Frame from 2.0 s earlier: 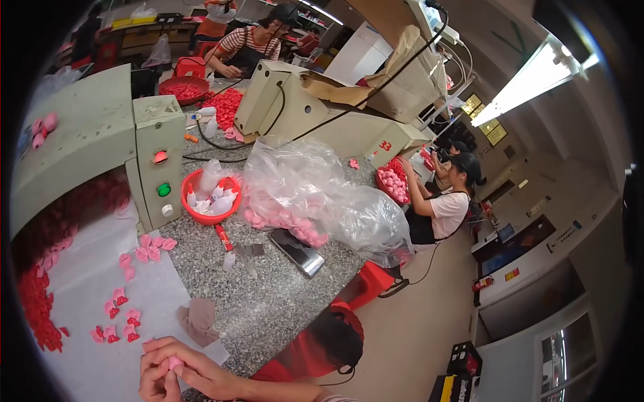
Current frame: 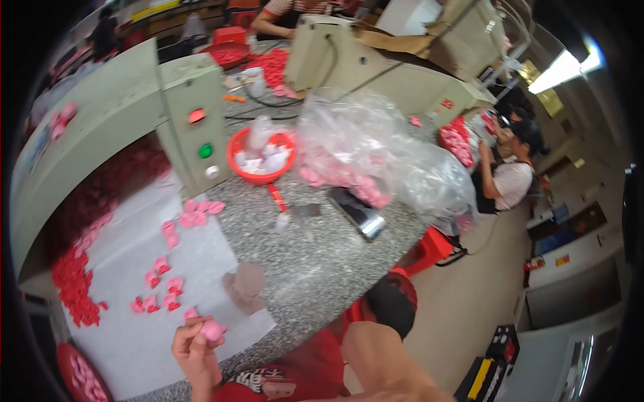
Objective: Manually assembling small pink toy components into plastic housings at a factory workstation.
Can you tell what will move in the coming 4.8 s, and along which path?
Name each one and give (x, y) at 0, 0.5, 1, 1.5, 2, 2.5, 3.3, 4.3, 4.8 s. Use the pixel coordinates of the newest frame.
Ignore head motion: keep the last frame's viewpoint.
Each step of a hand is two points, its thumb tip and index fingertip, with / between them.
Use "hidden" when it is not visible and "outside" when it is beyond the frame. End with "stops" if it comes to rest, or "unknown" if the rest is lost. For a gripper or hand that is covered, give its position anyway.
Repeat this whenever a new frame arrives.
small red and gray sandpaper piece: (312, 210) (312, 210) (312, 208) (319, 201) (287, 295) (247, 326) (231, 313) (236, 324) (269, 275)
left hand: (199, 333)/(198, 326) (195, 332)/(196, 326) (201, 340)/(201, 330) (191, 320)/(199, 313) (199, 311)/(217, 302) (205, 331)/(221, 312) (213, 338)/(224, 317) (213, 334)/(215, 314) (208, 326)/(216, 308)
right hand: outside/(420, 362) (299, 246)/(298, 239) (312, 208)/(317, 198) (321, 204)/(325, 197) (284, 297)/(286, 290) (245, 331)/(246, 318) (234, 315)/(234, 308) (232, 330)/(225, 318) (268, 267)/(263, 264)

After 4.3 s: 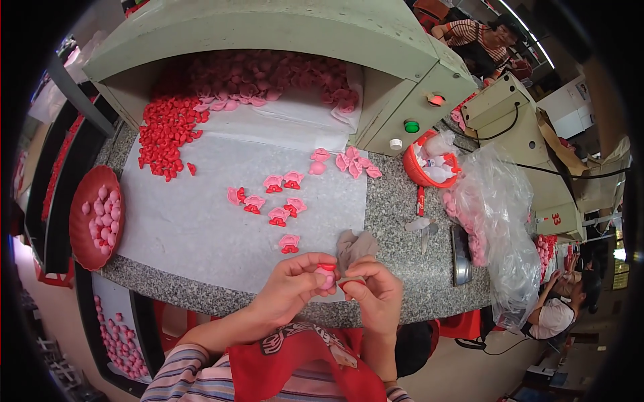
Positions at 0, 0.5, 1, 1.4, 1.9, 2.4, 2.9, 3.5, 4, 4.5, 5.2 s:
pink round toy with red end: (325, 276) (331, 274) (335, 268) (333, 270) (329, 273) (312, 270) (320, 271) (317, 261) (311, 254) (303, 251) (333, 257)
small red and gray sandpaper piece: (349, 281) (390, 260) (357, 284) (355, 280) (352, 286) hidden hidden (346, 278) (343, 275) (334, 275) hidden
left hand: (322, 277)/(333, 261) (323, 267)/(338, 256) (323, 271)/(334, 249) (326, 282)/(338, 253) (322, 281)/(335, 261) (312, 278)/(318, 262) (317, 277)/(326, 260) (314, 266)/(319, 255) (312, 259)/(310, 245) (301, 258)/(299, 248) (341, 258)/(335, 247)
right hand: (346, 285)/(350, 272) (398, 254)/(395, 249) (338, 282)/(341, 266) (339, 280)/(342, 266) (331, 284)/(336, 275) (321, 278)/(323, 277) (333, 280)/(332, 272) (353, 268)/(346, 262) (350, 276)/(343, 261) (338, 275)/(335, 261) (378, 297)/(382, 289)

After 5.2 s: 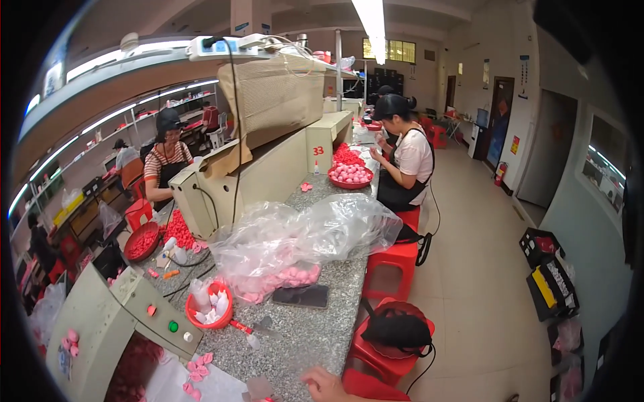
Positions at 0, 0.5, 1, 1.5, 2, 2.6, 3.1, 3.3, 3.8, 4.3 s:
pink round toy with red end: outside (274, 397) hidden hidden hidden hidden hidden hidden hidden hidden

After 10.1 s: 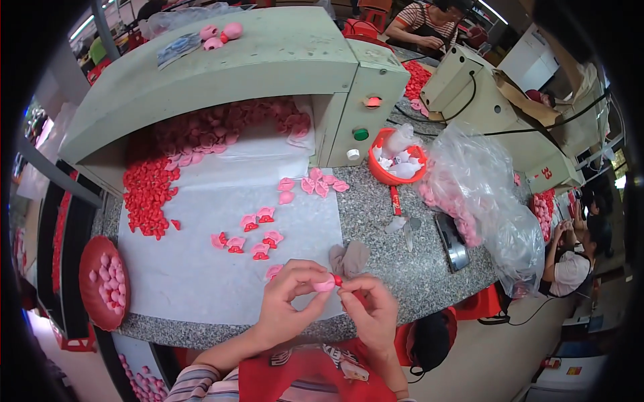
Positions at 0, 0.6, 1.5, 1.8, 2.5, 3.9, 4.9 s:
pink round toy with red end: (325, 284) (320, 293) (322, 284) (321, 285) (326, 294) (332, 294) (352, 286)
small red and gray sandpaper piece: (359, 295) (354, 301) (367, 281) (346, 295) (334, 283) (352, 282) (511, 290)
left hand: (326, 294)/(327, 278) (323, 303)/(322, 287) (325, 293)/(322, 274) (325, 294)/(321, 274) (328, 301)/(321, 283) (333, 306)/(331, 283) (356, 293)/(350, 278)
right hand: (343, 296)/(346, 290) (335, 298)/(337, 292) (360, 285)/(367, 271) (340, 299)/(345, 288) (335, 287)/(335, 280) (356, 277)/(352, 278) (505, 287)/(517, 288)

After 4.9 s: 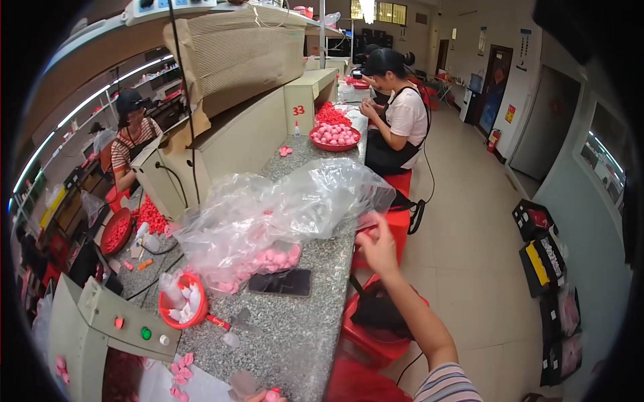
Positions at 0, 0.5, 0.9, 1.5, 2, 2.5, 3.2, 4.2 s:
pink round toy with red end: (273, 396) (288, 360) (300, 355) (315, 348) (317, 348) (317, 347) hidden hidden
left hand: (279, 397)/(267, 393) (298, 364)/(286, 361) (320, 348)/(310, 346) (320, 350)/(309, 347) (323, 348)/(312, 345) (323, 349)/(312, 344) (321, 351)/(309, 347) (316, 349)/(305, 345)
right hand: (359, 237)/(368, 219) (373, 285)/(373, 278) (330, 386)/(329, 384) stops

